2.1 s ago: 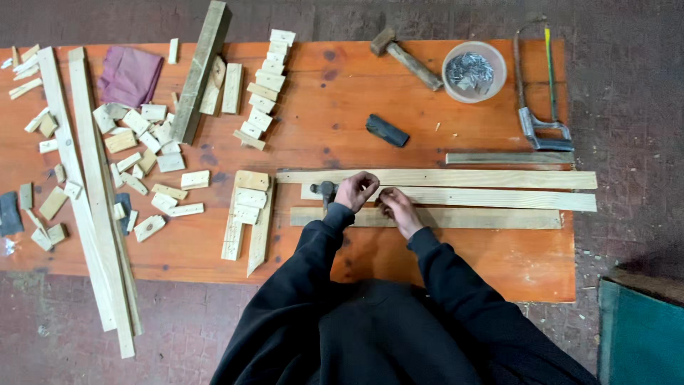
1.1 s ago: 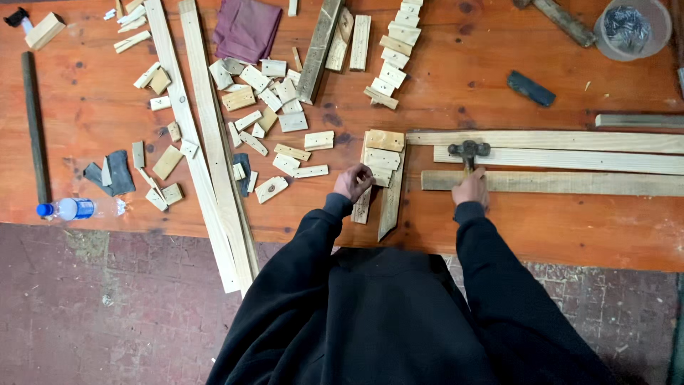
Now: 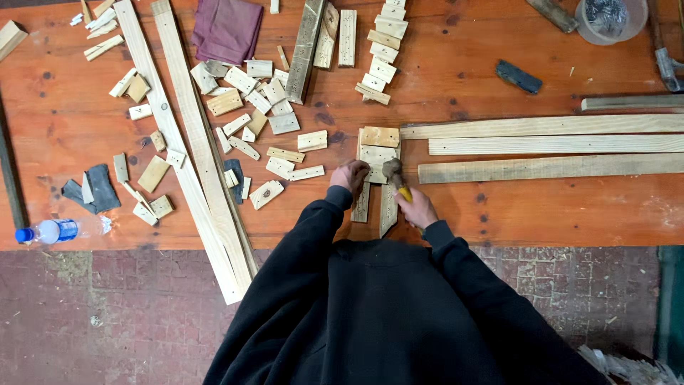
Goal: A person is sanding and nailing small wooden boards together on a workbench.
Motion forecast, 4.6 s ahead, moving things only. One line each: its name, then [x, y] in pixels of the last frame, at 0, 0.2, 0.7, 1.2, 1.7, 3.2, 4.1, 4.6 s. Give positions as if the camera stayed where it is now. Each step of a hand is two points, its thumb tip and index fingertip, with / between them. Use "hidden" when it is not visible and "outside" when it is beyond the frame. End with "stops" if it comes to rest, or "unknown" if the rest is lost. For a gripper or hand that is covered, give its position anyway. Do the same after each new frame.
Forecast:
ball-peen hammer with yellow handle: [400, 183] [394, 181] [385, 183] [379, 182] [384, 180] [388, 179] [379, 176] [384, 172]
right hand: [396, 194]/[402, 203] [391, 188]/[396, 199] [382, 189]/[388, 199] [376, 191]/[387, 201] [380, 188]/[388, 199] [385, 186]/[391, 196] [385, 181]/[388, 200] [388, 176]/[388, 196]

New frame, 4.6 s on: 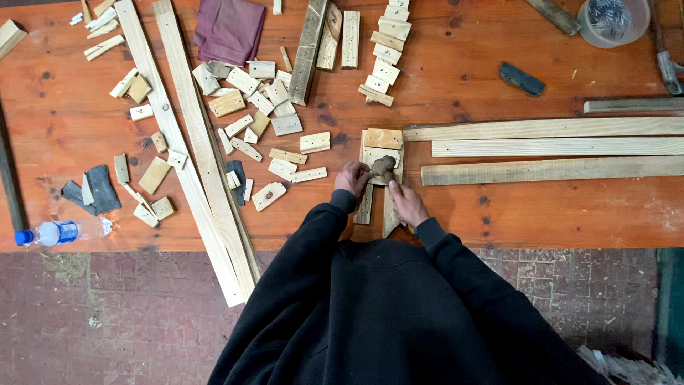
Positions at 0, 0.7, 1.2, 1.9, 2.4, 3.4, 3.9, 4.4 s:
left hand: [372, 173]/[367, 170] [374, 181]/[367, 162] [377, 182]/[367, 163] [374, 184]/[365, 158] stops
right hand: [392, 180]/[391, 200] [384, 181]/[388, 203] [383, 182]/[388, 201] [385, 184]/[386, 201] [378, 187]/[387, 193] [389, 185]/[387, 197] [388, 187]/[392, 193] [389, 198]/[399, 197]

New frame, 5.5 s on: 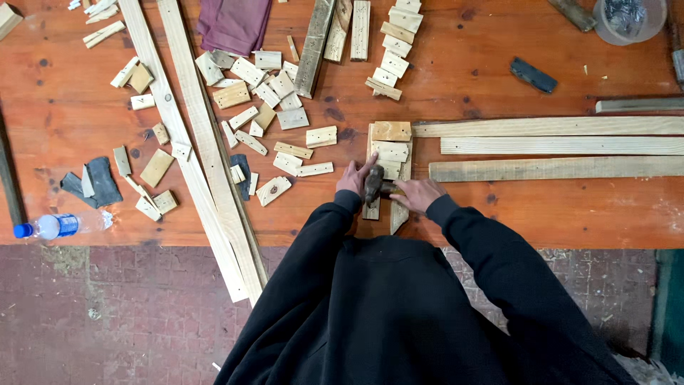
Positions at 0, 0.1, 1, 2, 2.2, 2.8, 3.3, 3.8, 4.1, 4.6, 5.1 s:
ball-peen hammer with yellow handle: [386, 188] [384, 196] [385, 185] [389, 177] [391, 178] [408, 175] [444, 127] [442, 134] [424, 139] [438, 133] [413, 133]
left hand: [360, 183]/[377, 153] [356, 182]/[375, 151] [358, 184]/[369, 151] [380, 176]/[374, 153] [382, 178]/[375, 157] [385, 171]/[374, 149] [409, 163]/[404, 128] [412, 158]/[405, 124] [411, 158]/[404, 125] [409, 158]/[404, 127] [384, 132]/[385, 116]
right hand: [394, 195]/[399, 187] [392, 201]/[396, 192] [390, 192]/[397, 185] [397, 181]/[395, 189] [401, 181]/[399, 193] [418, 177]/[410, 200] [451, 133]/[440, 156] [451, 137]/[434, 158] [443, 138]/[426, 158] [448, 131]/[435, 153] [424, 133]/[421, 156]

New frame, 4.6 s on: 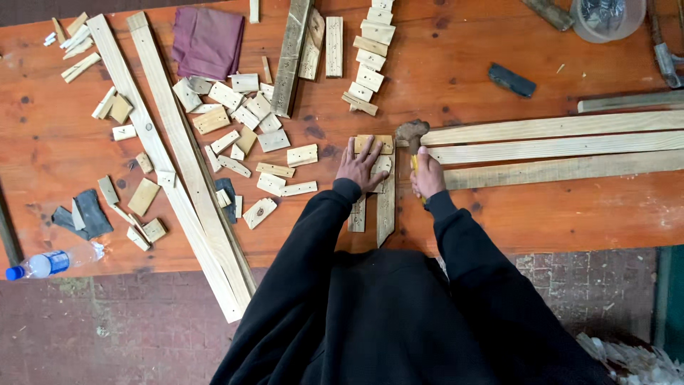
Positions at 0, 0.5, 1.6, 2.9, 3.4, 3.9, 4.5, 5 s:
ball-peen hammer with yellow handle: [414, 149] [390, 148] [405, 153] [443, 175] [453, 172] [450, 173] [449, 182] [449, 182]
left hand: [388, 173]/[382, 141] [364, 145]/[364, 129] [373, 154]/[368, 128] [383, 174]/[381, 150] [381, 175]/[379, 152] [368, 189]/[355, 166] [362, 209]/[347, 190] [363, 213]/[349, 200]
right hand: [423, 147]/[413, 168] [401, 147]/[401, 169] [411, 154]/[404, 178] [438, 189]/[451, 185] [448, 187]/[461, 184] [445, 189]/[459, 184] [410, 206]/[417, 200] [396, 233]/[402, 212]

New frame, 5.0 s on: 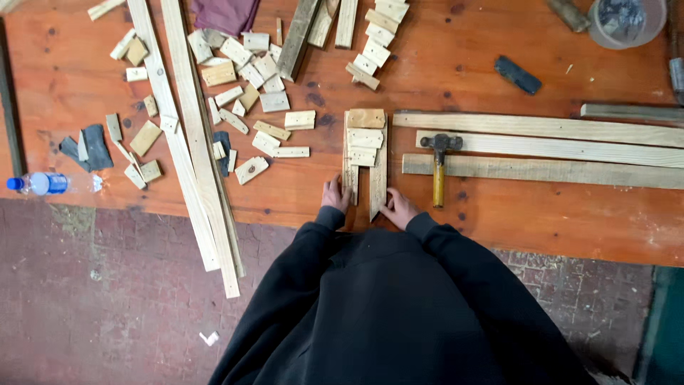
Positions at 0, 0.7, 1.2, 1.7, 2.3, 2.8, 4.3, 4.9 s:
small narrow wooden slat: [291, 152] [297, 149] [294, 148] [317, 161] [366, 173] stops
left hand: [351, 185]/[339, 169] [296, 161]/[287, 143] [287, 157]/[279, 141] [301, 161]/[300, 153] [345, 172]/[347, 166] [347, 171]/[346, 165] [347, 174]/[344, 172] [353, 175]/[351, 173]
right hand: [378, 204]/[388, 186] [340, 178]/[343, 169] [295, 161]/[309, 147] [328, 171]/[336, 163] [382, 179]/[385, 172] [381, 176]/[384, 168] [382, 179]/[378, 177] [393, 180]/[388, 179]

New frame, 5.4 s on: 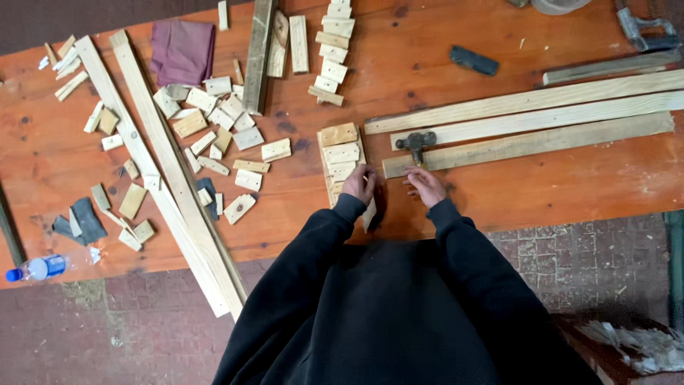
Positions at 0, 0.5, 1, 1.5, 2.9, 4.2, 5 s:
left hand: [373, 172]/[372, 171] [460, 114]/[459, 114] [527, 44]/[523, 44] [536, 17]/[534, 19] [530, 24]/[526, 26] [532, 27]/[529, 28] [552, 50]/[550, 44]
right hand: [408, 174]/[406, 173] [500, 109]/[494, 110] [570, 21]/[570, 15] outside outside outside [562, 44]/[563, 34]

